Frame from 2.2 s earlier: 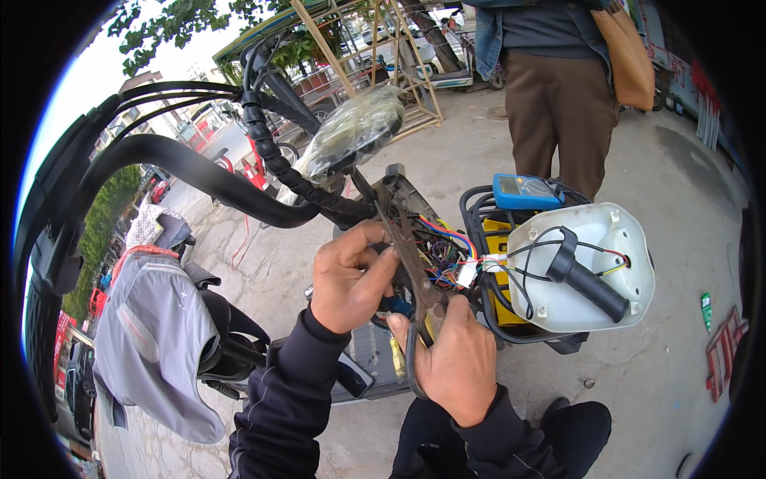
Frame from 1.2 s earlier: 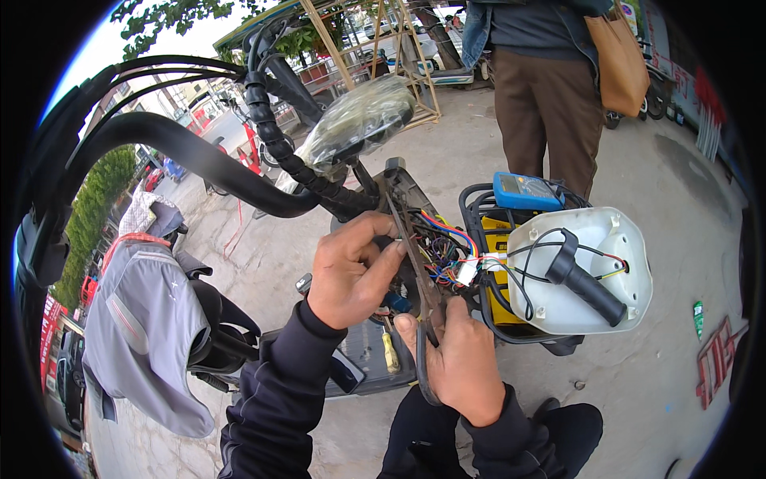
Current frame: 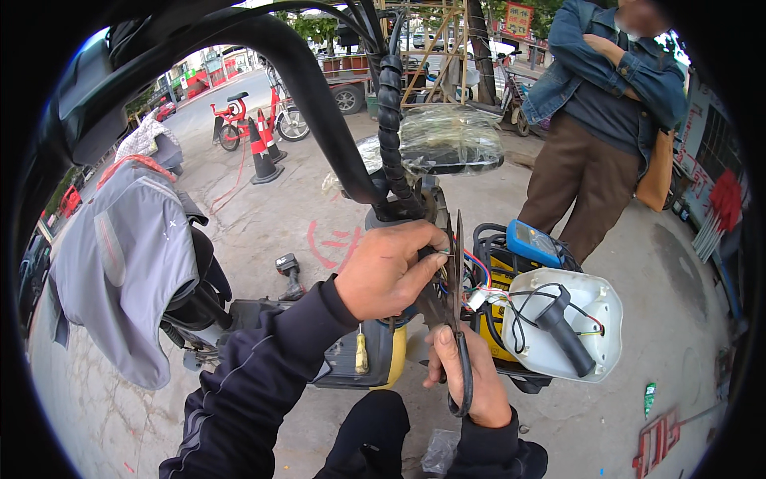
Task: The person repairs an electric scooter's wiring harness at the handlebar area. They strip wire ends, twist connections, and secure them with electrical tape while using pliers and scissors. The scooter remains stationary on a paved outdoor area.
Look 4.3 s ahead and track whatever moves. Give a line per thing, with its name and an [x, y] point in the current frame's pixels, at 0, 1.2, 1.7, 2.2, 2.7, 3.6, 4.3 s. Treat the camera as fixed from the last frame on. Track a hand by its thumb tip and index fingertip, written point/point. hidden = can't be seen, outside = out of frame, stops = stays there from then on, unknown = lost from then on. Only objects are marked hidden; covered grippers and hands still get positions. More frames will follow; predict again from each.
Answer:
large black-handled scissors: [456, 314] [455, 420] stops
bunch of thin coloured wires: [445, 254] [445, 263] [453, 272] stops
right hand: [440, 328]/[430, 343] [436, 430]/[446, 430] [475, 306]/[476, 295] [500, 287]/[500, 282] [480, 299]/[481, 292] [488, 286]/[470, 286] [479, 290]/[478, 286]

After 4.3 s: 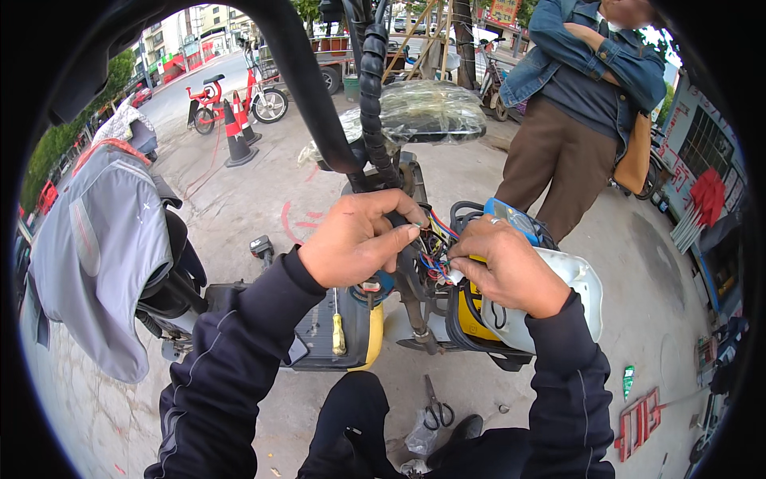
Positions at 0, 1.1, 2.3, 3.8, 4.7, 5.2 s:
left hand: [411, 232]/[417, 228] [427, 229]/[428, 219] [418, 231]/[417, 229] [409, 236]/[413, 232] [420, 231]/[424, 227] [424, 230]/[426, 227]
right hand: [458, 266]/[457, 261] [449, 253]/[448, 248] [438, 243]/[437, 241] [441, 251]/[439, 243] [433, 239]/[432, 234] [439, 240]/[436, 233]

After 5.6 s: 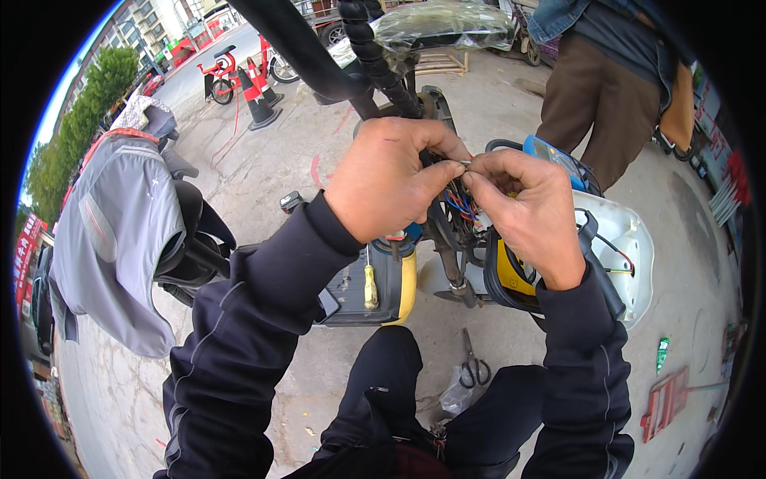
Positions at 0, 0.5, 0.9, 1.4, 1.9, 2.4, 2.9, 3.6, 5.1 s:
bunch of thin coloured wires: [463, 177] [467, 181] [473, 178] [479, 173] [479, 173] [485, 162] [469, 160] [475, 171] [473, 167]
left hand: [456, 170]/[459, 167] [458, 169]/[461, 164] [460, 204]/[466, 182] [489, 221]/[482, 191] [487, 204]/[480, 173] [490, 183]/[486, 172] [469, 177]/[462, 174] [470, 177]/[464, 158] [477, 187]/[470, 175]
right hand: [470, 179]/[468, 177] [478, 181]/[475, 182] [484, 181]/[482, 181] [493, 167]/[488, 172] [486, 168]/[482, 174] [487, 158]/[485, 163] [471, 157]/[469, 165] [482, 164]/[476, 167] [477, 165]/[478, 170]

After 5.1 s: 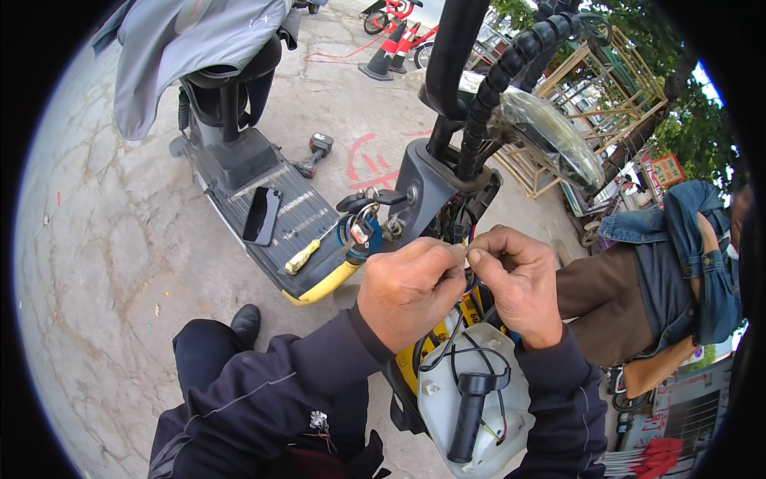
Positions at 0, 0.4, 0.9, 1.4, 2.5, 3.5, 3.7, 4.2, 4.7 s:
bunch of thin coloured wires: [467, 251] [468, 252] [464, 252] [460, 252] [467, 240] [447, 249] [449, 250] [457, 255] [457, 261]
left hand: [455, 267]/[459, 253] [458, 266]/[460, 259] [455, 259]/[454, 253] [447, 248]/[452, 242] [435, 243]/[449, 240] [429, 236]/[440, 232] [429, 239]/[441, 234] [440, 235]/[448, 224] [452, 237]/[450, 234]
right hand: [472, 253]/[468, 257] [472, 255]/[469, 255] [475, 256]/[474, 255] [474, 253]/[470, 256] [470, 253]/[460, 250] [460, 249]/[451, 248] [462, 247]/[451, 246] [473, 262]/[465, 260] [476, 266]/[465, 260]

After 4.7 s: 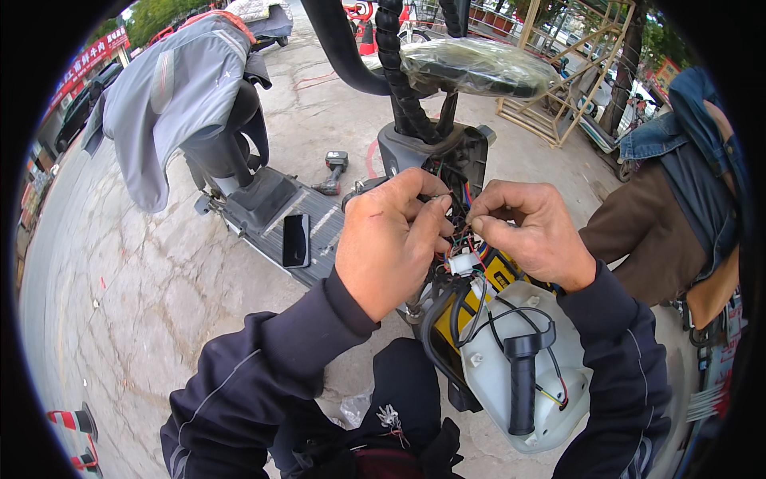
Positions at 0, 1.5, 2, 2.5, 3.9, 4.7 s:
right hand: [482, 225]/[471, 222] [453, 232]/[445, 223] [450, 235]/[443, 227] [482, 240]/[476, 235] [477, 228]/[468, 209] [461, 253]/[460, 234]

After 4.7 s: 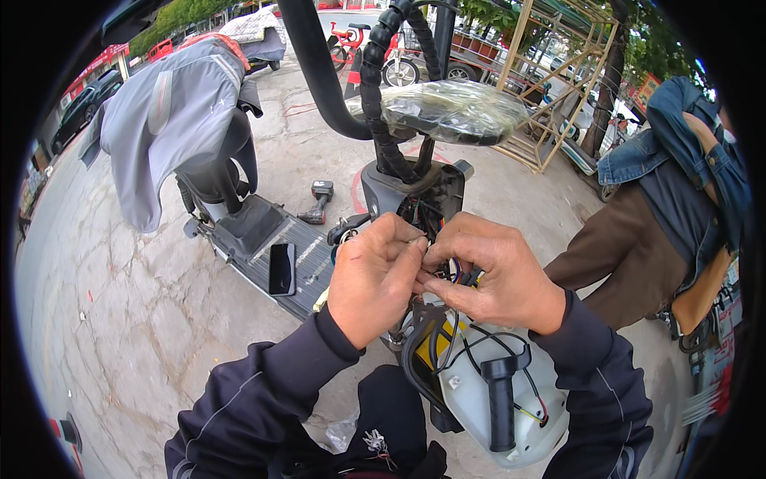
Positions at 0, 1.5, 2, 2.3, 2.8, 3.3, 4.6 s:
left hand: [420, 244]/[421, 245] [427, 252]/[426, 244] [427, 254]/[428, 245] [428, 256]/[430, 247] [427, 258]/[430, 247] [428, 255]/[432, 250] [428, 257]/[439, 249]
right hand: [437, 284]/[436, 267] [461, 250]/[447, 238] [462, 252]/[446, 239] [459, 260]/[444, 247] [451, 245]/[447, 239] [450, 249]/[448, 243] [447, 250]/[450, 253]

